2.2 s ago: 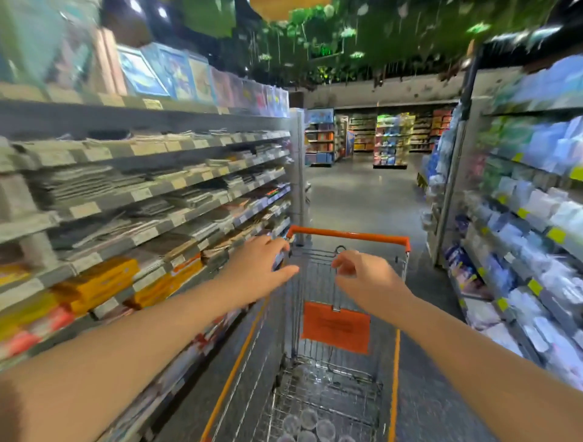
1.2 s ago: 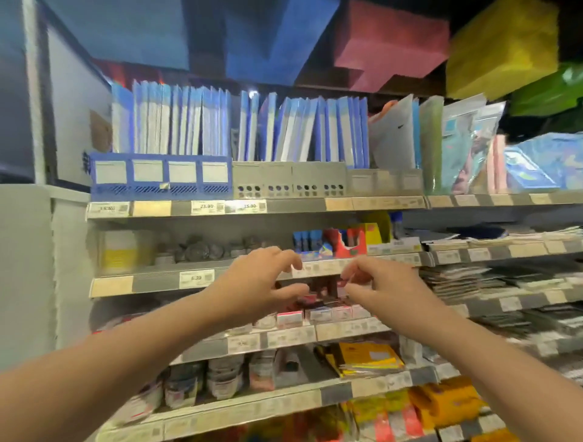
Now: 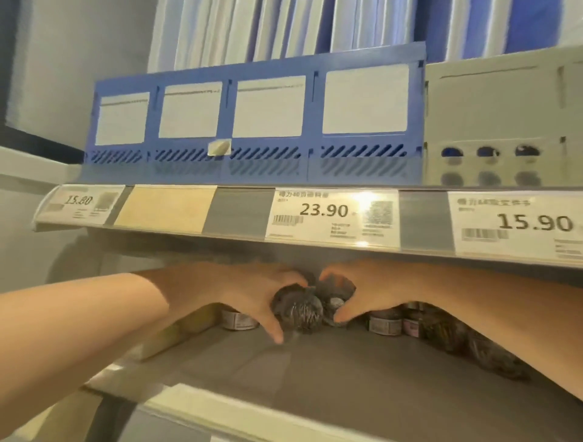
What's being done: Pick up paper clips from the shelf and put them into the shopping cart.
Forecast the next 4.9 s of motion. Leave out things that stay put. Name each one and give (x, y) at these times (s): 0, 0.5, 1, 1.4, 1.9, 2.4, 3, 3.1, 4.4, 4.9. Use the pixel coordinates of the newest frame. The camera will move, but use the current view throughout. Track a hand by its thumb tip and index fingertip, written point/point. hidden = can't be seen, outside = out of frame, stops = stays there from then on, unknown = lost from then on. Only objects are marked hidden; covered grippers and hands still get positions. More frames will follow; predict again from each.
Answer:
clear tub of colored paper clips: (239, 315) (241, 315) (275, 339) (336, 343) hidden hidden hidden hidden hidden hidden
clear tub of silver paper clips: (301, 310) (303, 310) (350, 333) (446, 368) hidden hidden hidden hidden hidden hidden
left hand: (285, 337)/(311, 282) (266, 339)/(274, 293) (306, 363)/(308, 329) (389, 377)/(338, 340) unknown
right hand: (329, 319)/(313, 280) (284, 323)/(283, 296) (334, 359)/(335, 312) (425, 391)/(420, 348) unknown

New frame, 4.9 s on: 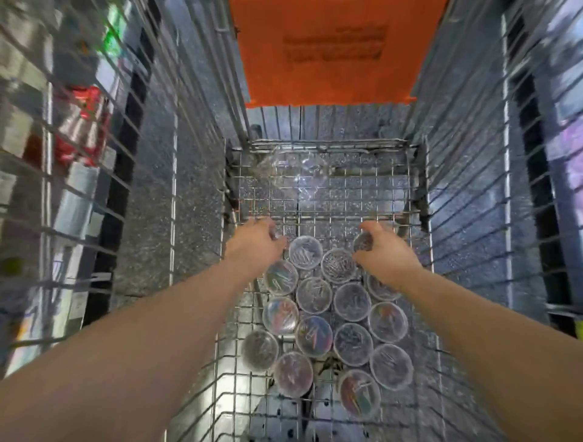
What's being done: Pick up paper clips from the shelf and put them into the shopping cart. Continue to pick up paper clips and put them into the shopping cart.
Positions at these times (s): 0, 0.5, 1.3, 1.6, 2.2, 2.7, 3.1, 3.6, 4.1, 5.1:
left hand: (285, 235)/(275, 228) (325, 222)/(322, 214) unknown
right hand: (356, 251)/(360, 223) (381, 225)/(371, 211) unknown

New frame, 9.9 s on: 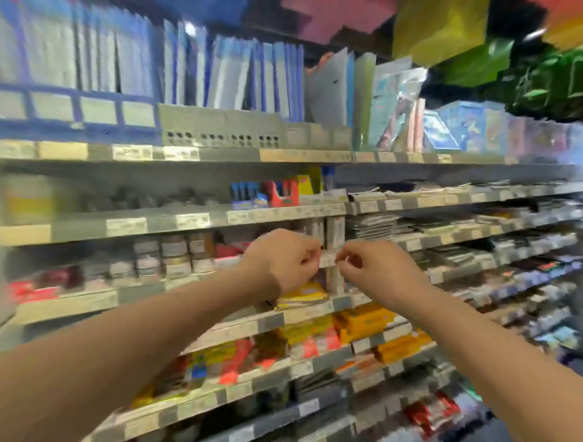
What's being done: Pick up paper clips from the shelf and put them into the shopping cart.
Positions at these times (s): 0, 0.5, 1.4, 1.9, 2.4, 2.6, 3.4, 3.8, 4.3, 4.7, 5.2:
clear round tub of paper clips: hidden hidden hidden (136, 199) (131, 207) (133, 212) (170, 209) (264, 263) outside outside outside
clear tub of silver paper clips: hidden hidden (149, 198) (151, 203) (148, 203) (150, 203) (190, 206) (289, 264) outside outside outside
left hand: (319, 251)/(315, 258) (165, 196)/(164, 199) (128, 198)/(128, 190) (141, 205)/(141, 190) (139, 208)/(131, 198) (146, 210)/(134, 209) (189, 213)/(184, 197) (289, 278)/(290, 250) outside outside outside
right hand: (337, 255)/(333, 260) (194, 199)/(192, 203) (148, 193)/(147, 193) (143, 207)/(145, 202) (146, 212)/(144, 198) (141, 214)/(141, 199) (177, 221)/(173, 200) (267, 290)/(268, 245) outside outside outside

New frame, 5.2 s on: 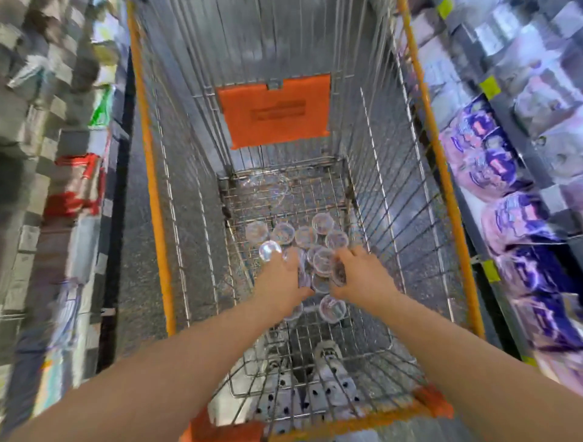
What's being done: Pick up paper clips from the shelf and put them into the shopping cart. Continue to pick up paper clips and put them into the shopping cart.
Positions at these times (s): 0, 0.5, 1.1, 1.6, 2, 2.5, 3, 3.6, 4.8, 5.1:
clear round tub of paper clips: (299, 278) (292, 299) stops
clear tub of silver paper clips: (339, 273) (329, 302) (336, 301) stops
left hand: (313, 283)/(296, 258) (306, 309)/(292, 279) (306, 225)/(306, 225) unknown
right hand: (327, 286)/(333, 258) (321, 303)/(326, 285) (339, 246)/(335, 241) outside unknown

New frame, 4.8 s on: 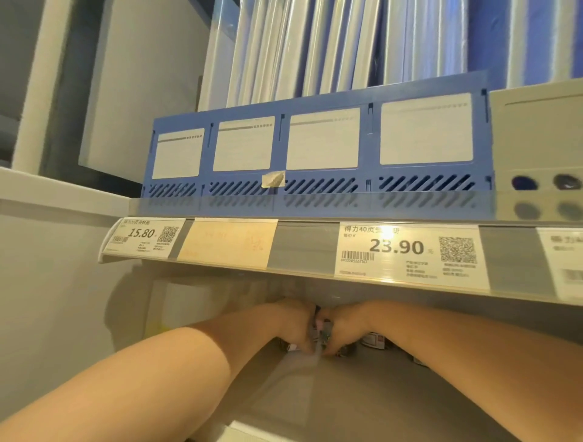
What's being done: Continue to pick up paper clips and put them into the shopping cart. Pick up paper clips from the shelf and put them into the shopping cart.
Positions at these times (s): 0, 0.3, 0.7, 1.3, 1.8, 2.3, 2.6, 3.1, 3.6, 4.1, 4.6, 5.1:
clear round tub of paper clips: (301, 335) (309, 340) (341, 348) hidden hidden hidden hidden hidden hidden hidden hidden hidden
clear tub of green multicolored clips: (332, 335) (346, 346) (406, 351) hidden hidden hidden hidden hidden hidden hidden hidden hidden
left hand: (310, 351)/(306, 328) (323, 353)/(320, 323) (372, 357)/(345, 329) unknown
right hand: (322, 353)/(317, 327) (324, 361)/(319, 328) (376, 357)/(361, 310) unknown

